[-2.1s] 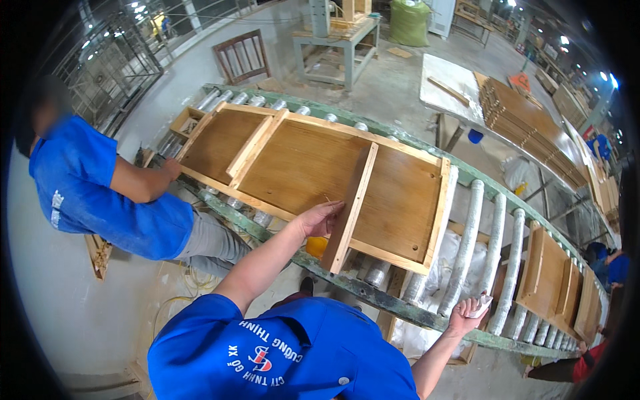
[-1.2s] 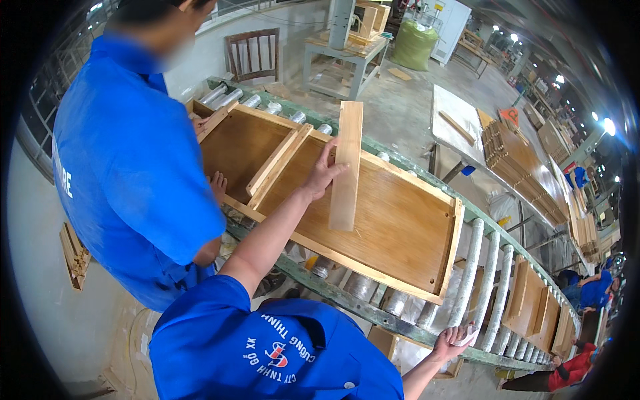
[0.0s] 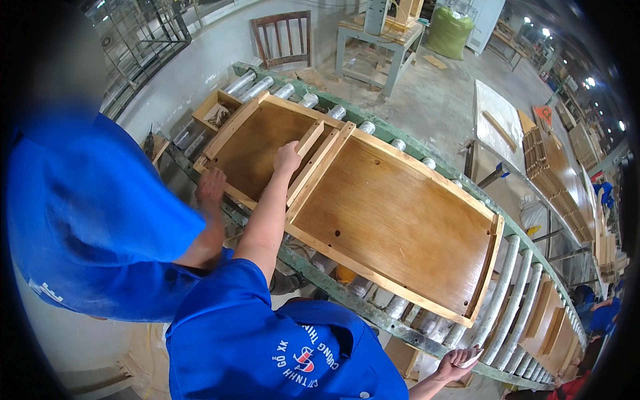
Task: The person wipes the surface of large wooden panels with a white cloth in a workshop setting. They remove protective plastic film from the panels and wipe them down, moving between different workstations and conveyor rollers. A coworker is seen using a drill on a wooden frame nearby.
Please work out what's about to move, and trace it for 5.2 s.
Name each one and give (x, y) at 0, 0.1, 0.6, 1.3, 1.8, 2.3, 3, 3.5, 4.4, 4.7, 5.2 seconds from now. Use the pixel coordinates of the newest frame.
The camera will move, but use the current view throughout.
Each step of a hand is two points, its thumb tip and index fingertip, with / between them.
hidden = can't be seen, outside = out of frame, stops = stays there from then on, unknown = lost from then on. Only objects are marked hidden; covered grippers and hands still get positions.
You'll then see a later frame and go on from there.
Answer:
short wooden slat: (302, 150) (301, 150) (292, 145) (275, 143) (277, 147) (280, 150) (279, 150) (287, 138) (322, 233) (322, 320) (202, 374)
small white cloth: (470, 358) (471, 357) (473, 349) (474, 345) (473, 347) (472, 348) (472, 345) (470, 346) (485, 337) (484, 333) (326, 385)
left hand: (296, 153)/(298, 141) (295, 153)/(297, 141) (287, 150)/(290, 136) (276, 145)/(280, 131) (280, 144)/(287, 132) (281, 147)/(290, 137) (280, 147)/(289, 137) (282, 138)/(280, 124) (317, 220)/(332, 224) (324, 326)/(322, 309) (199, 370)/(197, 364)
right hand: (480, 356)/(481, 343) (481, 355)/(482, 341) (483, 347)/(483, 333) (484, 342)/(485, 328) (483, 344)/(483, 329) (481, 344)/(482, 330) (481, 345)/(480, 330) (480, 343)/(480, 330) (494, 336)/(491, 323) (494, 327)/(487, 324) (337, 371)/(306, 382)

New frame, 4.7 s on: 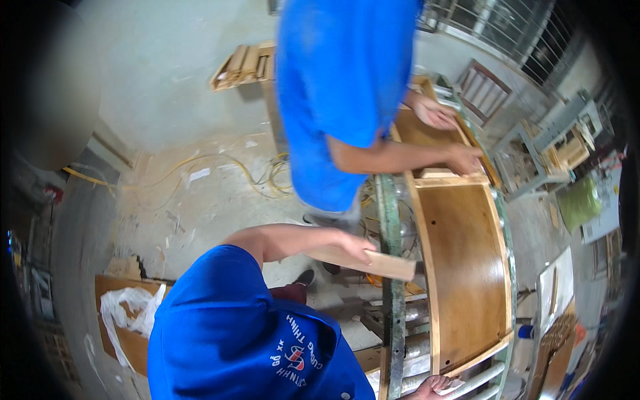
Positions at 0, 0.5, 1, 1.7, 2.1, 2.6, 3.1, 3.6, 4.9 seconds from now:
short wooden slat: (366, 261) (209, 213) (209, 159) (291, 113) (284, 96) (265, 105) (307, 114) (329, 109) (321, 111)
small white cloth: (449, 386) (346, 295) (284, 196) (332, 150) (292, 113) (260, 115) (250, 122) (248, 113) (251, 109)
left hand: (367, 265)/(371, 256) (214, 207)/(215, 204) (207, 155)/(202, 160) (296, 109)/(294, 116) (291, 99)/(292, 100) (270, 99)/(273, 103) (260, 116)/(264, 120) (257, 107)/(258, 107) (259, 106)/(262, 113)
right hand: (459, 387)/(459, 379) (371, 288)/(339, 275) (304, 185)/(279, 179) (341, 148)/(335, 140) (304, 110)/(303, 108) (281, 102)/(274, 106) (314, 111)/(307, 111) (333, 103)/(337, 107) (324, 106)/(332, 107)

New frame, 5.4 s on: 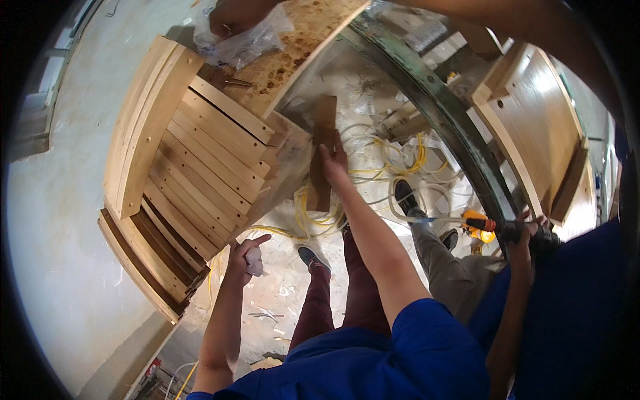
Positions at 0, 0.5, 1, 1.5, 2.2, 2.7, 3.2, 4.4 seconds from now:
short wooden slat: (322, 153) (315, 235) (349, 252) (354, 139) (326, 121) (325, 139) (319, 177) (360, 152)
small white cloth: (253, 260) (251, 266) (241, 286) (247, 255) (246, 268) (246, 277) (240, 253) (239, 251)
left hand: (254, 241)/(257, 240) (248, 251)/(253, 241) (241, 275)/(244, 251) (245, 237)/(253, 233) (239, 267)/(241, 260) (244, 257)/(245, 250) (240, 231)/(252, 235) (239, 228)/(243, 225)
right hand: (320, 146)/(337, 131) (312, 225)/(316, 205) (360, 246)/(347, 256) (355, 131)/(363, 120) (322, 107)/(331, 95) (325, 136)/(336, 124) (319, 176)/(334, 161) (365, 142)/(369, 133)

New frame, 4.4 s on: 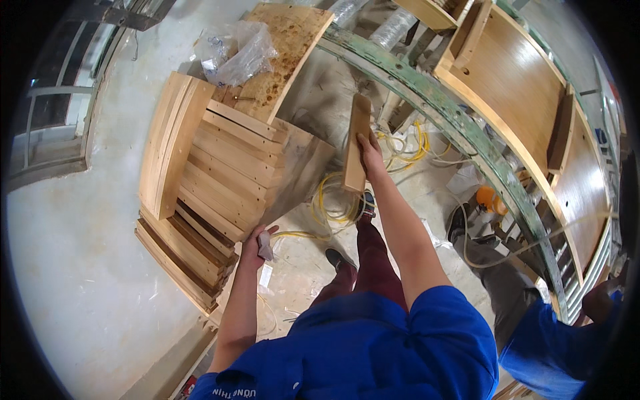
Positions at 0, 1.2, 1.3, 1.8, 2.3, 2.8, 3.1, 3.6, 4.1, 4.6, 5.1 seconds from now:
short wooden slat: (357, 143) (324, 112) (318, 129) (287, 202) (407, 276) (444, 347) (480, 347) (539, 335) (552, 303) (553, 302) (554, 297)
small white cloth: (264, 245) (263, 251) (264, 250) (266, 274) (289, 312) (414, 314) (438, 322) (402, 348) (424, 369) (426, 373) (432, 364)
left hand: (262, 224)/(265, 223) (261, 232)/(263, 234) (261, 231)/(264, 233) (268, 263)/(263, 243) (289, 296)/(301, 302) (428, 300)/(436, 307) (451, 309)/(458, 316) (409, 337)/(422, 334) (429, 360)/(438, 356) (429, 364)/(438, 363) (435, 355)/(443, 354)
right hand: (359, 133)/(363, 125) (322, 112)/(340, 102) (318, 127)/(338, 118) (281, 206)/(302, 193) (403, 265)/(406, 261) (445, 346)/(444, 344) (481, 345)/(478, 342) (539, 327)/(537, 326) (550, 299)/(546, 300) (552, 295)/(549, 295) (554, 293)/(550, 288)

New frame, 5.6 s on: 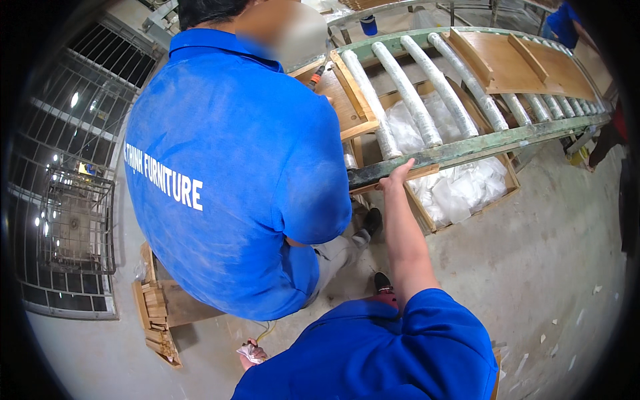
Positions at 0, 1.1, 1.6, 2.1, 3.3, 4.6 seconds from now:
small white cloth: (250, 352) (336, 373) (401, 291) (509, 220) (553, 196) (601, 270)
left hand: (243, 340)/(249, 338) (327, 364)/(332, 360) (390, 277)/(413, 281) (506, 195)/(521, 216) (426, 139)/(420, 133) (552, 101)/(545, 98)
right hand: (416, 160)/(398, 158) (396, 262)/(397, 256) (428, 278)/(415, 272) (519, 213)/(507, 211) (551, 195)/(546, 183) (603, 273)/(604, 258)

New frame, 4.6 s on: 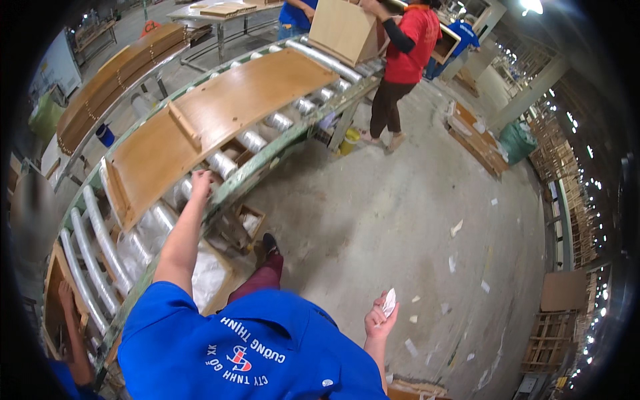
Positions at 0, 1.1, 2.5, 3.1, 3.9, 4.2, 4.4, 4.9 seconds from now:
small white cloth: (388, 302) (377, 153) (500, 220) (524, 178) (531, 162) (523, 146) (516, 143) (507, 146)
wooden panel with two rails: (205, 118) (242, 107) (443, 60) hidden hidden hidden hidden hidden
left hand: (206, 167)/(201, 167) (198, 157)/(191, 162) (488, 163)/(488, 165) (458, 141)/(456, 142) (491, 139)/(490, 139) (481, 132)/(479, 133) (479, 128)/(477, 128) (477, 121)/(472, 117)
right hand: (397, 300)/(384, 288) (382, 157)/(375, 153) (502, 222)/(502, 218) (528, 180)/(524, 174) (533, 164)/(530, 158) (525, 148)/(522, 143) (517, 144)/(514, 139) (507, 148)/(505, 143)

